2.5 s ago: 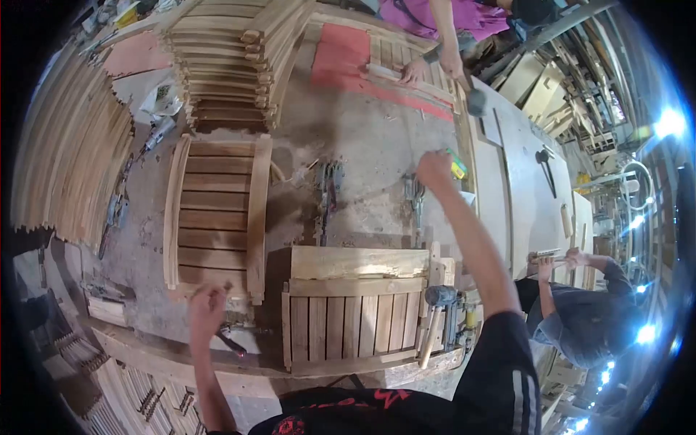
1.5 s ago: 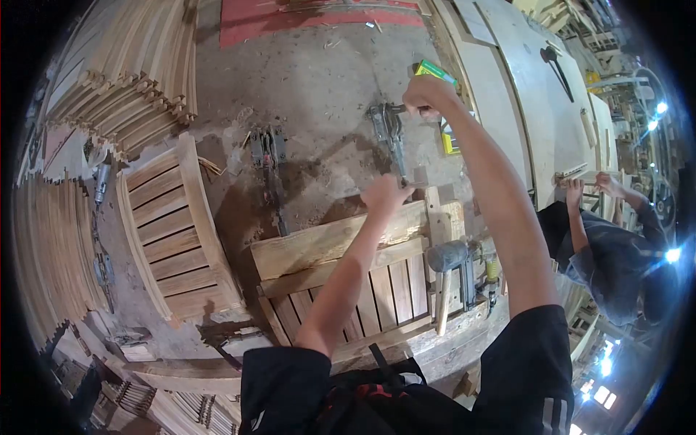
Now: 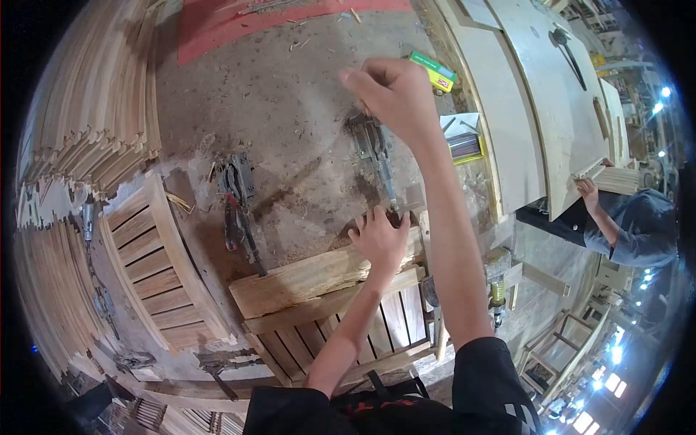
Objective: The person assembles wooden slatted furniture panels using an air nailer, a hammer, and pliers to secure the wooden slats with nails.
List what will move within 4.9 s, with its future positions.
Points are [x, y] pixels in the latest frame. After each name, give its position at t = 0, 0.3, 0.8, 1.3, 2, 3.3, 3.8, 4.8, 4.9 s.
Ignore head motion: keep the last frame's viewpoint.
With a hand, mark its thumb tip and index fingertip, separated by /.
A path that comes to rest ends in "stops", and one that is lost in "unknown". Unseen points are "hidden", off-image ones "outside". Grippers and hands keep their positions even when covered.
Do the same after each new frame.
metal toggle clamp with dark red handle: [371, 139] [368, 140] [376, 137] [374, 139] [372, 136] [382, 172] [374, 136] stops
left hand: [403, 216]/[386, 216] [382, 227]/[372, 225] [381, 231]/[378, 227] [386, 234]/[385, 233] [384, 234]/[383, 231] [391, 228]/[382, 227] [372, 131]/[368, 144] [330, 249]/[322, 248] [333, 248]/[321, 246]
right hand: [348, 83]/[366, 97] [370, 145]/[390, 163] [391, 184]/[401, 193] [385, 170]/[399, 188] [390, 176]/[400, 191] [373, 125]/[388, 144] [405, 117]/[401, 120] [386, 121]/[386, 130] [389, 121]/[388, 130]

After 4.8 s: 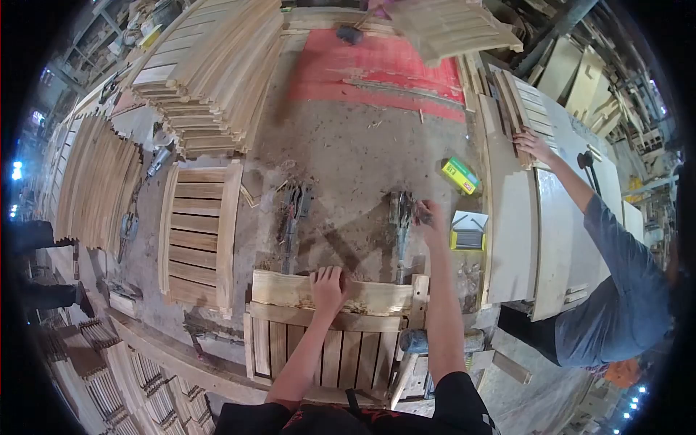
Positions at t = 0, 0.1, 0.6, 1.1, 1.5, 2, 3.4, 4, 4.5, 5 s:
rubber mallet with wooden handle: [411, 357] [411, 357] [411, 357] [411, 357] [411, 357] [411, 357] [365, 267] [362, 177] stops
pneumatic nail gun: [470, 348] [470, 348] [470, 348] [470, 348] [470, 348] [470, 348] [470, 348] [470, 348] [451, 361] [442, 357]
left hand: [344, 275]/[338, 272] [346, 275]/[338, 270] [344, 275]/[336, 272] [343, 275]/[337, 273] [342, 275]/[338, 269] [344, 276]/[340, 272] [206, 334]/[204, 334] [203, 330]/[203, 330] stops
right hand: [416, 201]/[414, 208] [417, 201]/[415, 208] [440, 220]/[441, 224] [418, 202]/[411, 210] [401, 244]/[396, 250] [449, 345]/[462, 340] [362, 327]/[373, 317] [438, 326]/[460, 316] [459, 358]/[474, 349] [451, 372]/[462, 362]

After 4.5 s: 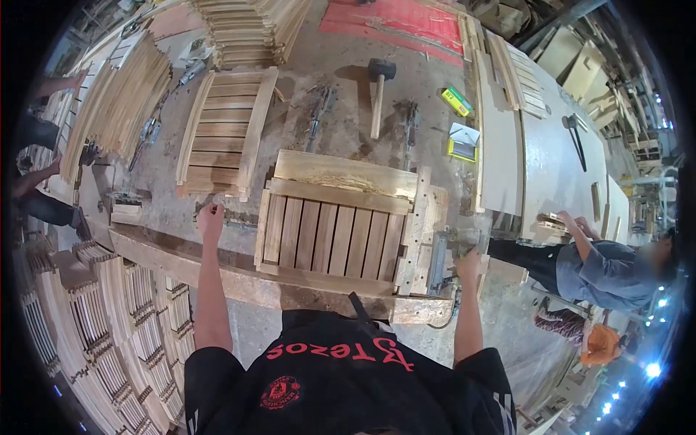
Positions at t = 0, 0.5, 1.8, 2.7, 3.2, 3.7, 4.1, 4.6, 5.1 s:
pneumatic nail gun: [451, 259] [444, 251] [404, 229] [329, 212] [308, 210] [281, 207] [272, 285] [270, 288] [304, 291]
metal toggle clamp with red handle: [217, 212] [219, 216] [218, 214] [210, 217] [206, 216] [203, 218] [201, 222] [205, 223] [208, 222]
right hand: [459, 254]/[472, 249] [453, 266]/[462, 260] [405, 226]/[405, 232] [324, 213]/[332, 217] [303, 211]/[313, 215] [278, 213]/[287, 217] [281, 303]/[277, 277] [279, 303]/[277, 280] [310, 312]/[314, 288]

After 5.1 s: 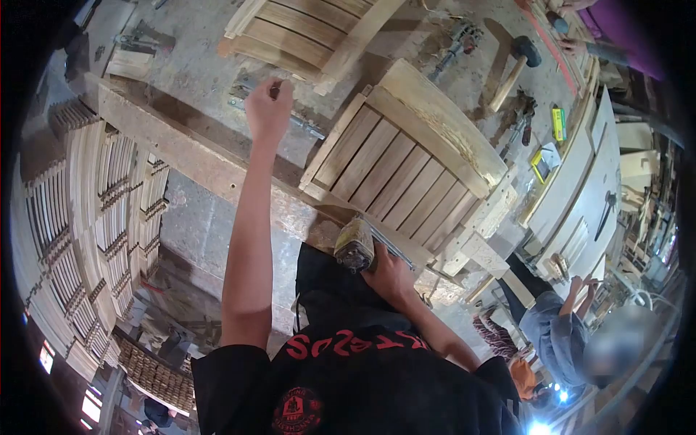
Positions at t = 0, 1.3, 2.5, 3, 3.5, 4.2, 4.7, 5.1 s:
pneumatic nail gun: [363, 244] [408, 268] [381, 262] [424, 280] [442, 284] [475, 276] stops
metal toggle clamp with red handle: [256, 103] [268, 101] [273, 98] [271, 100] [265, 97] [234, 84] stops
left hand: [287, 84]/[285, 86] [289, 83]/[289, 90] [286, 83]/[282, 86] [289, 81]/[287, 87] [283, 83]/[285, 87] [281, 122]/[271, 115] [432, 45]/[436, 63] [474, 34]/[477, 49]
right hand: [363, 272]/[376, 243] [414, 292]/[425, 267] [388, 288]/[401, 262] [427, 305]/[440, 284] [444, 301]/[451, 289] [488, 282]/[491, 282] [530, 149]/[518, 141] [530, 128]/[521, 134]

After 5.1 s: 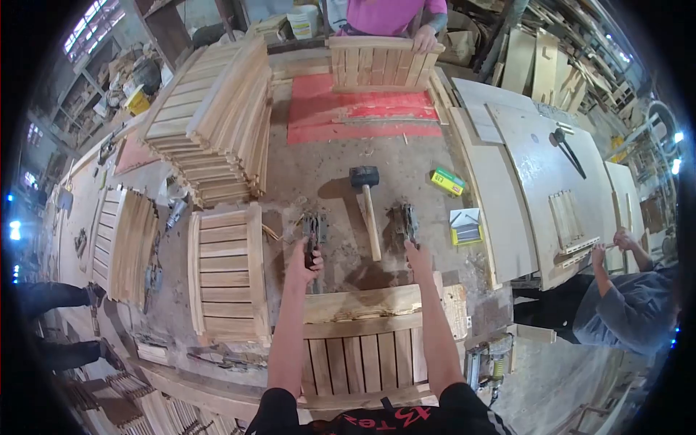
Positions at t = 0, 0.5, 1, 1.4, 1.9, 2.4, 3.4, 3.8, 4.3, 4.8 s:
slatted wooden panel: [361, 361] [361, 361] [361, 361] [361, 361] [385, 410] outside outside hidden hidden outside
left hand: [306, 237]/[316, 247] [240, 99]/[259, 124] [297, 377]/[279, 371] [296, 379]/[280, 373] [360, 422]/[360, 415] [358, 404]/[369, 397] outside unknown
right hand: [410, 241]/[408, 253] [450, 128]/[437, 132] [367, 315]/[386, 291] [389, 320]/[402, 299] [422, 427]/[424, 409] outside outside outside outside outside

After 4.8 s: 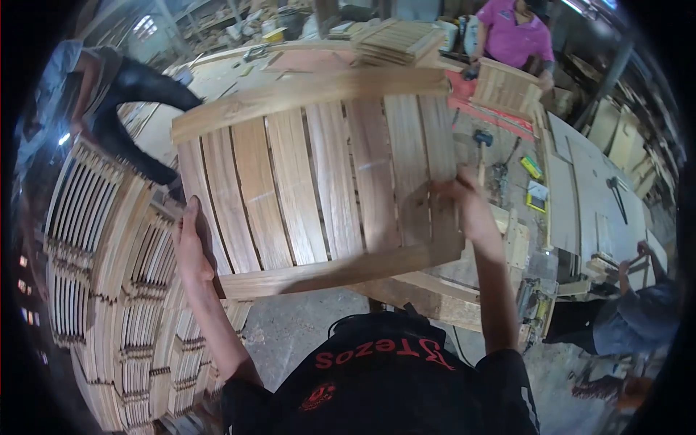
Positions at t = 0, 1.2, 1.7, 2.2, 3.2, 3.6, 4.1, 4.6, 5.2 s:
slatted wooden panel: [326, 183] [558, 134] [531, 141] [532, 136] [504, 87] stops
slatted wooden panel: [363, 158] [363, 158] [363, 158] [363, 158] [366, 157] [369, 153] [389, 194] [435, 234] [444, 252]
left hand: [194, 199]/[197, 202] [433, 181]/[431, 182] [441, 178]/[438, 180] [440, 191]/[437, 191] [392, 178]/[383, 164] [390, 177]/[385, 156] [352, 212]/[330, 208] [408, 199]/[402, 206] [409, 239]/[399, 239]
right hand: [443, 188]/[435, 171] [567, 158]/[568, 156] [542, 161]/[541, 161] [519, 139]/[520, 139] [500, 234]/[495, 235] [448, 181]/[443, 185] [422, 203]/[421, 201] [455, 282]/[459, 278] [463, 286]/[468, 283]

